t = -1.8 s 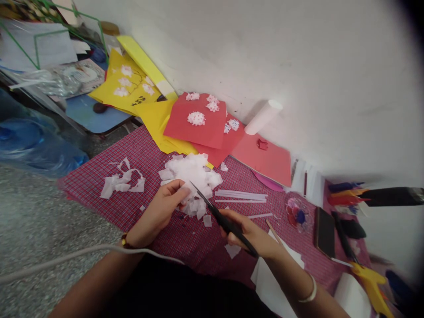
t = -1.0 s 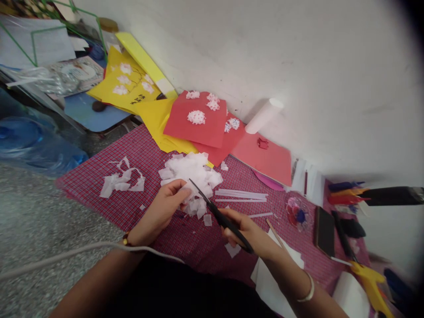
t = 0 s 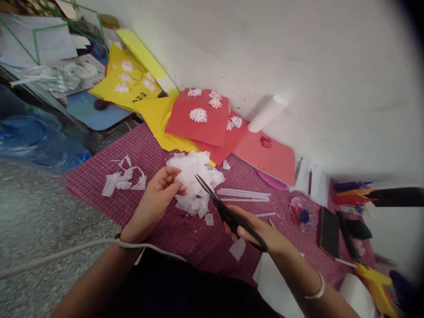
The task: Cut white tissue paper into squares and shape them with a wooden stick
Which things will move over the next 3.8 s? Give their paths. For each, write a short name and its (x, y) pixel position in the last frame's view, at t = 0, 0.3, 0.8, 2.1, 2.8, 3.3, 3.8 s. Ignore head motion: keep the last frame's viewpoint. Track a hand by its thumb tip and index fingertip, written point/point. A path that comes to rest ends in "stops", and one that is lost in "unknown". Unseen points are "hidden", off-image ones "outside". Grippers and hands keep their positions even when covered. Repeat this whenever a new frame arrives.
black-handled scissors: (226, 213) (228, 222) (218, 213) (253, 218) (308, 276) (279, 277) (230, 244)
short white tissue strip: (184, 180) (185, 181) (185, 180) (197, 181) hidden hidden hidden
long white tissue strip: (237, 249) (237, 249) (237, 249) (237, 249) (238, 231) (230, 214) (189, 206)
left hand: (184, 183)/(180, 173) (187, 182)/(182, 173) (192, 185)/(187, 169) (198, 187)/(198, 174) (250, 230)/(231, 237) (233, 228)/(232, 213) (189, 215)/(194, 197)
right hand: (233, 231)/(218, 218) (224, 238)/(214, 217) (220, 231)/(210, 213) (282, 234)/(236, 227) outside/(289, 274) outside/(263, 263) (247, 275)/(214, 232)

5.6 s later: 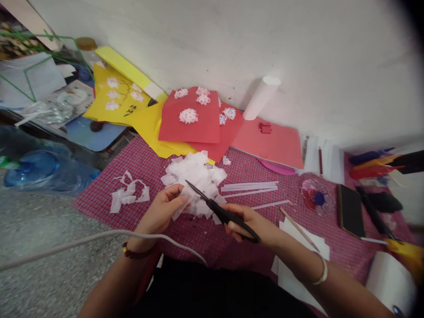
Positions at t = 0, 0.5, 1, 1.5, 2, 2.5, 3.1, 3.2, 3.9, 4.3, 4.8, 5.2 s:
black-handled scissors: (220, 211) (222, 219) (219, 214) (222, 212) (222, 219) (226, 215) (218, 214) (218, 213) (215, 213) (217, 214) (220, 202) (227, 192)
long white tissue strip: (183, 201) (177, 191) (184, 193) (173, 196) (177, 195) (175, 194) (174, 192) (173, 192) (176, 192) (177, 190) (184, 183) (181, 179)
left hand: (191, 198)/(190, 197) (185, 196)/(182, 178) (193, 197)/(193, 178) (171, 181)/(177, 177) (168, 171)/(186, 174) (184, 187)/(187, 174) (180, 169)/(193, 177) (176, 167)/(193, 178) (179, 168)/(195, 178) (181, 165)/(193, 174) (184, 171)/(191, 169) (179, 163)/(186, 167)
right hand: (225, 226)/(214, 215) (229, 239)/(212, 220) (226, 228)/(214, 219) (229, 232)/(214, 214) (233, 237)/(217, 223) (235, 234)/(220, 220) (230, 228)/(217, 222) (230, 227)/(216, 222) (220, 226)/(210, 218) (214, 228)/(209, 216) (231, 214)/(215, 210) (251, 202)/(222, 207)

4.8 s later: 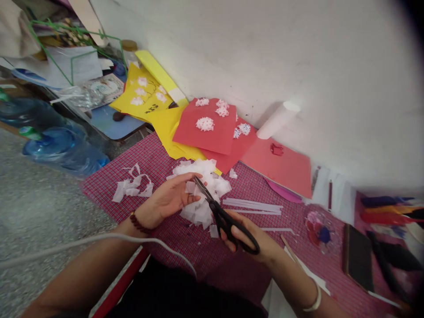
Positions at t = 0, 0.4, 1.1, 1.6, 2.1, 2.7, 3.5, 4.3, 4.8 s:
black-handled scissors: (221, 215) (231, 206) (306, 297) (308, 317) (297, 302) (295, 298) (297, 301) (296, 302) (298, 304)
small crumpled white tissue scrap: (233, 174) (233, 174) (233, 174) (233, 174) (233, 174) (233, 174) (233, 174) (229, 181) hidden
left hand: (192, 175)/(199, 175) (188, 166)/(195, 171) (207, 208)/(211, 205) (217, 239)/(221, 229) (218, 224)/(217, 226) (220, 212)/(221, 215) unknown
right hand: (232, 230)/(214, 221) (254, 222)/(223, 219) outside/(285, 290) outside/(287, 307) outside/(276, 294) outside/(276, 291) outside/(278, 293) outside/(280, 300) outside/(278, 296)

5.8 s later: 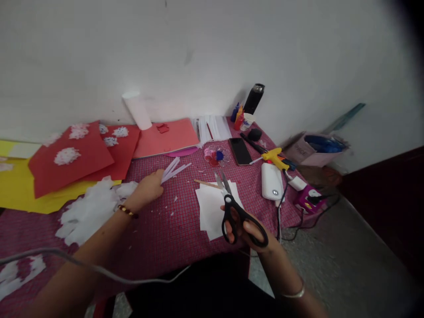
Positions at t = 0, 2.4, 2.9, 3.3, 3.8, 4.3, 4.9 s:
black-handled scissors: (233, 208) (173, 186) stops
stack of white tissue sheets: (215, 208) (215, 208) (215, 208) (215, 208) (215, 208) (226, 215) (226, 210)
wooden stick: (209, 184) (209, 184) (209, 184) (209, 184) (211, 180) (247, 187) (245, 202)
bunch of translucent glue sticks: (172, 170) (218, 126) hidden hidden hidden hidden hidden
left hand: (160, 187)/(166, 177) (165, 190)/(159, 174) (162, 190)/(165, 178) (168, 192)/(174, 190) (183, 206)/(186, 208) (209, 203)/(211, 192) (210, 196)/(211, 186)
right hand: (245, 225)/(222, 209) (218, 128)/(221, 126) (217, 131)/(218, 125) (219, 171)/(214, 167) (223, 179)/(218, 179) (251, 188)/(243, 186) (243, 195)/(238, 189)

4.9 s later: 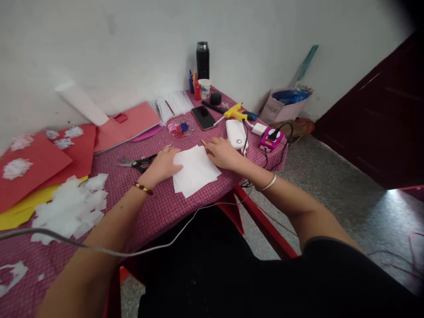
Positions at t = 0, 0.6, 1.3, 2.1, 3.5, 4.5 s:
stack of white tissue sheets: (195, 170) (156, 158) (132, 168) (135, 170) (137, 164) (140, 171)
left hand: (180, 164)/(181, 156) (146, 156)/(144, 141) (123, 163)/(119, 152) (119, 159)/(119, 153) (135, 159)/(137, 153) (140, 159)/(140, 159)
right hand: (209, 153)/(205, 150) (172, 140)/(168, 139) (144, 144)/(147, 138) (139, 155)/(143, 151) (137, 158)/(137, 151) (135, 160)/(140, 156)

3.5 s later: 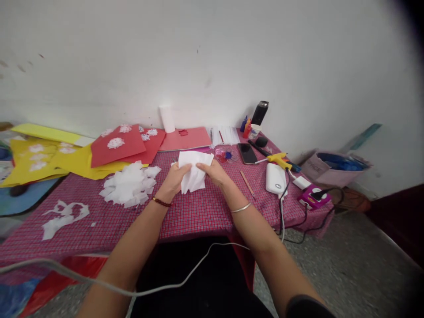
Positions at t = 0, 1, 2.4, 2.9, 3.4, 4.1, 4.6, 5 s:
stack of white tissue sheets: (194, 170) (192, 175) (191, 176) (191, 180) stops
right hand: (195, 165)/(194, 160) (192, 165)/(193, 164) (191, 166)/(193, 163) (189, 170)/(189, 169) (196, 163)/(200, 163) (193, 166)/(198, 165) stops

